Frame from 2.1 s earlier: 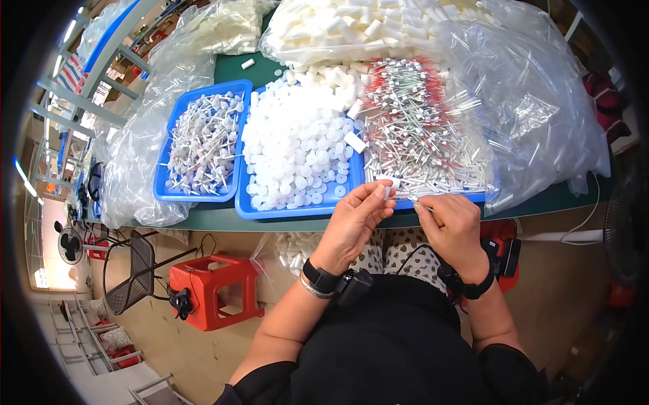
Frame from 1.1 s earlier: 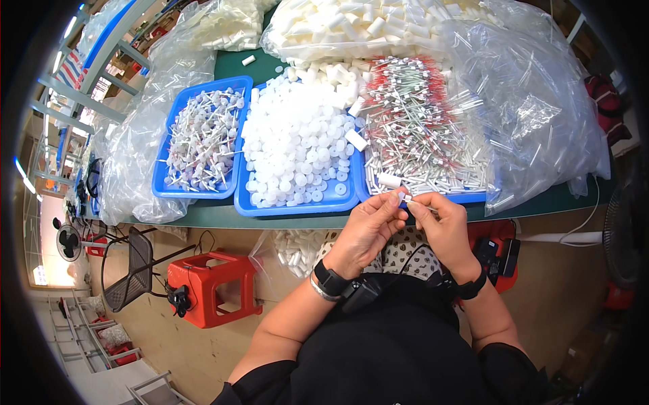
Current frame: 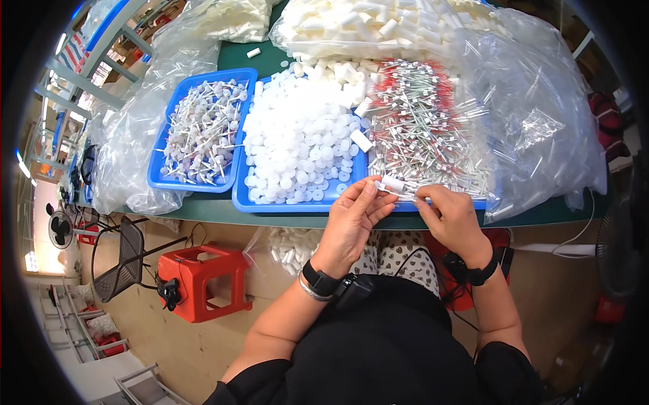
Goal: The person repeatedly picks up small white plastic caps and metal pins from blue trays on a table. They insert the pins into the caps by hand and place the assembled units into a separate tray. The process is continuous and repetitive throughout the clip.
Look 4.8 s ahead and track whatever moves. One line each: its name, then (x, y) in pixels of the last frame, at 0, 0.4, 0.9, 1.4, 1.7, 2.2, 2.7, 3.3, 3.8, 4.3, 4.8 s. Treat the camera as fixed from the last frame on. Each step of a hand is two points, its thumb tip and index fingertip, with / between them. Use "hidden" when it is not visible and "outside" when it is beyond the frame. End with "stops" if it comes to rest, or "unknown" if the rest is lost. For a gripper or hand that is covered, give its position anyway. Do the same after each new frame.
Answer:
white foam cylinder: (361, 141) (361, 141) (361, 141) (361, 141) (364, 144) (333, 167) stops
white plastic cap: (380, 185) (379, 184) (392, 192) hidden hidden hidden hidden hidden hidden hidden hidden
white plastic cap: hidden hidden hidden hidden hidden hidden (360, 180) (369, 185) (385, 192) (349, 177) (348, 178)
thin metal pin: hidden hidden hidden hidden hidden (394, 137) (399, 167) (392, 189) (391, 191) (371, 186) (368, 189)
left hand: (369, 184)/(378, 178) (369, 184)/(376, 178) (384, 194)/(390, 181) (306, 146)/(306, 136) (352, 160)/(359, 132) (345, 157)/(339, 143) (349, 174)/(363, 170) (354, 178)/(372, 173) (375, 190)/(390, 184) (340, 176)/(352, 170) (336, 177)/(350, 171)
right hand: (420, 203)/(422, 198) (418, 202)/(421, 197) (400, 199)/(395, 191) (395, 166)/(395, 156) (376, 155)/(378, 143) (391, 147)/(393, 139) (410, 171)/(412, 164) (407, 193)/(406, 187) (394, 197)/(393, 196) (386, 174)/(385, 170) (382, 174)/(380, 172)

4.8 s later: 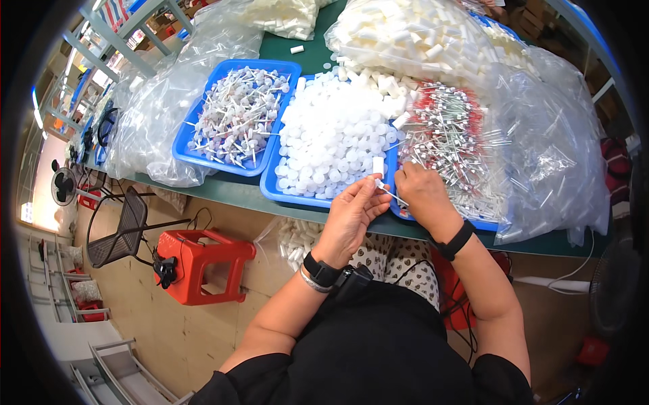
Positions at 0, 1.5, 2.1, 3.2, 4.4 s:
white plastic cap: (378, 183) (396, 188) hidden hidden hidden
white plastic cap: hidden hidden hidden (384, 177) (402, 192)
thin metal pin: hidden hidden hidden (418, 176) (409, 195)
left hand: (368, 180)/(380, 177) (390, 187)/(396, 180) (327, 140)/(325, 125) (374, 169)/(387, 168) (394, 190)/(404, 186)
right hand: (407, 185)/(406, 183) (405, 197)/(404, 189) (431, 185)/(429, 180) (423, 184)/(423, 178) (415, 201)/(418, 198)

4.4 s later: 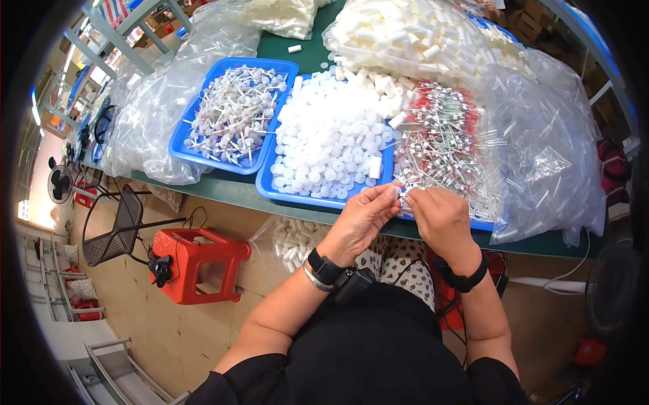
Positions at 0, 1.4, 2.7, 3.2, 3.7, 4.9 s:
white plastic cap: (398, 191) (369, 180) (372, 181) (378, 177) hidden hidden
thin metal pin: (405, 194) (386, 189) (392, 186) (391, 186) hidden hidden
left hand: (390, 190)/(399, 186) (359, 176)/(368, 178) (363, 177)/(371, 177) (370, 178)/(375, 172) (361, 179)/(364, 160) (372, 176)/(385, 183)
right hand: (410, 201)/(414, 198) (406, 186)/(409, 183) (413, 196)/(417, 192) (407, 188)/(397, 195) (412, 188)/(416, 186) (414, 203)/(418, 201)

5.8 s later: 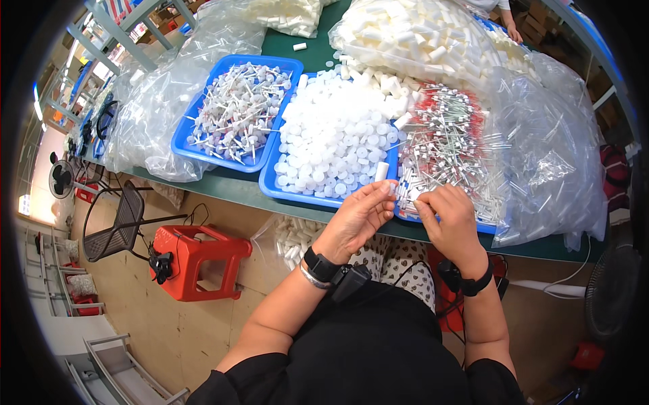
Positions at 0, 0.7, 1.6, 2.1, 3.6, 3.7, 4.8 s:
white plastic cap: (392, 188) (404, 198) (373, 180) (373, 181) hidden hidden hidden
thin metal pin: (414, 202) (410, 203) (387, 190) (390, 189) hidden hidden hidden
left hand: (384, 184)/(395, 184) (397, 196)/(407, 197) (365, 177)/(371, 181) (363, 175)/(373, 180) (277, 107)/(294, 104) (268, 99)/(287, 96) (374, 175)/(367, 172)
right hand: (420, 204)/(425, 204) (415, 202)/(418, 202) (419, 193)/(415, 189) (408, 199)/(412, 195) (438, 186)/(436, 177) (442, 186)/(441, 178) (435, 186)/(441, 180)

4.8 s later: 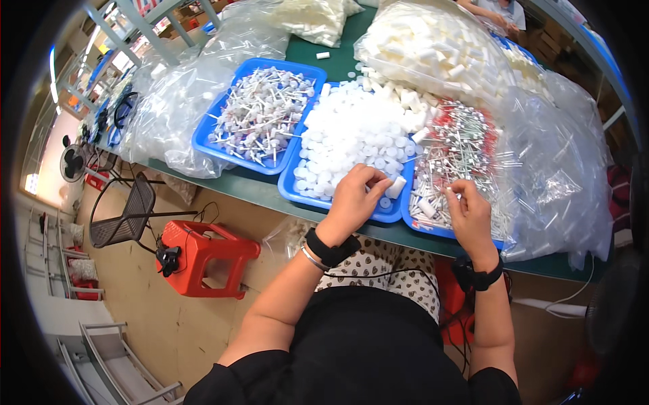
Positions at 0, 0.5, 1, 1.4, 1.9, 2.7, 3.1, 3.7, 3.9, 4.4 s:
white plastic cap: hidden (407, 199) (405, 198) (404, 200) (415, 203) (414, 209) (375, 181) (384, 189) (388, 191) (396, 187)
thin metal pin: (447, 186) (425, 207) (431, 209) (429, 209) (421, 210) (418, 212) (392, 189) (402, 198) (407, 200) (409, 195)
left hand: (389, 185)/(383, 182) (394, 191)/(408, 189) (396, 192)/(407, 188) (398, 195)/(407, 190) (408, 203)/(417, 199) (406, 204)/(417, 206) (364, 178)/(375, 178) (379, 186)/(388, 183) (382, 187)/(391, 184) (386, 186)/(393, 177)
right hand: (447, 199)/(453, 194) (435, 211)/(437, 208) (439, 212)/(439, 206) (439, 216)/(437, 209) (429, 215)/(430, 212) (422, 217)/(419, 214) (426, 214)/(421, 210) (426, 210)/(427, 205) (428, 209)/(429, 205) (422, 208)/(416, 200)

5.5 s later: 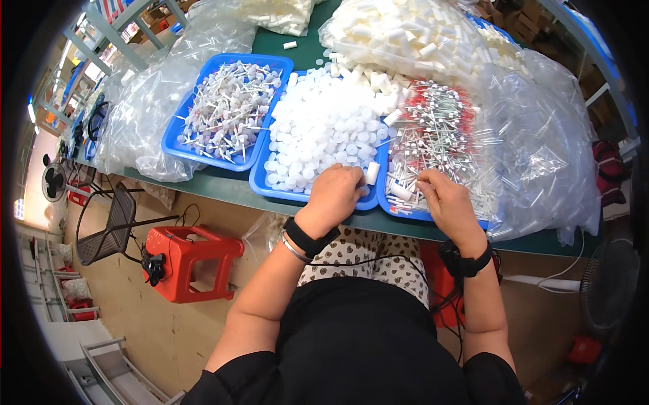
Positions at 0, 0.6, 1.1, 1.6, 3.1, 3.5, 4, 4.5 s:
white plastic cap: (364, 189) (385, 185) (385, 186) (399, 192) (367, 177) (362, 173) (371, 176) (389, 189)
thin metal pin: hidden (406, 193) (407, 189) (406, 196) (383, 187) (378, 181) (389, 185) (398, 195)
left hand: (362, 193)/(359, 184) (375, 180)/(386, 177) (376, 181)/(386, 180) (390, 189)/(399, 186) (357, 176)/(367, 173) (351, 171)/(363, 169) (362, 174)/(371, 169) (378, 186)/(389, 184)
right hand: (421, 185)/(423, 183) (411, 200)/(411, 187) (420, 199)/(416, 188) (412, 201)/(414, 195) (405, 182)/(402, 181) (403, 182)/(405, 179) (409, 196)/(412, 189) (401, 199)/(398, 200)

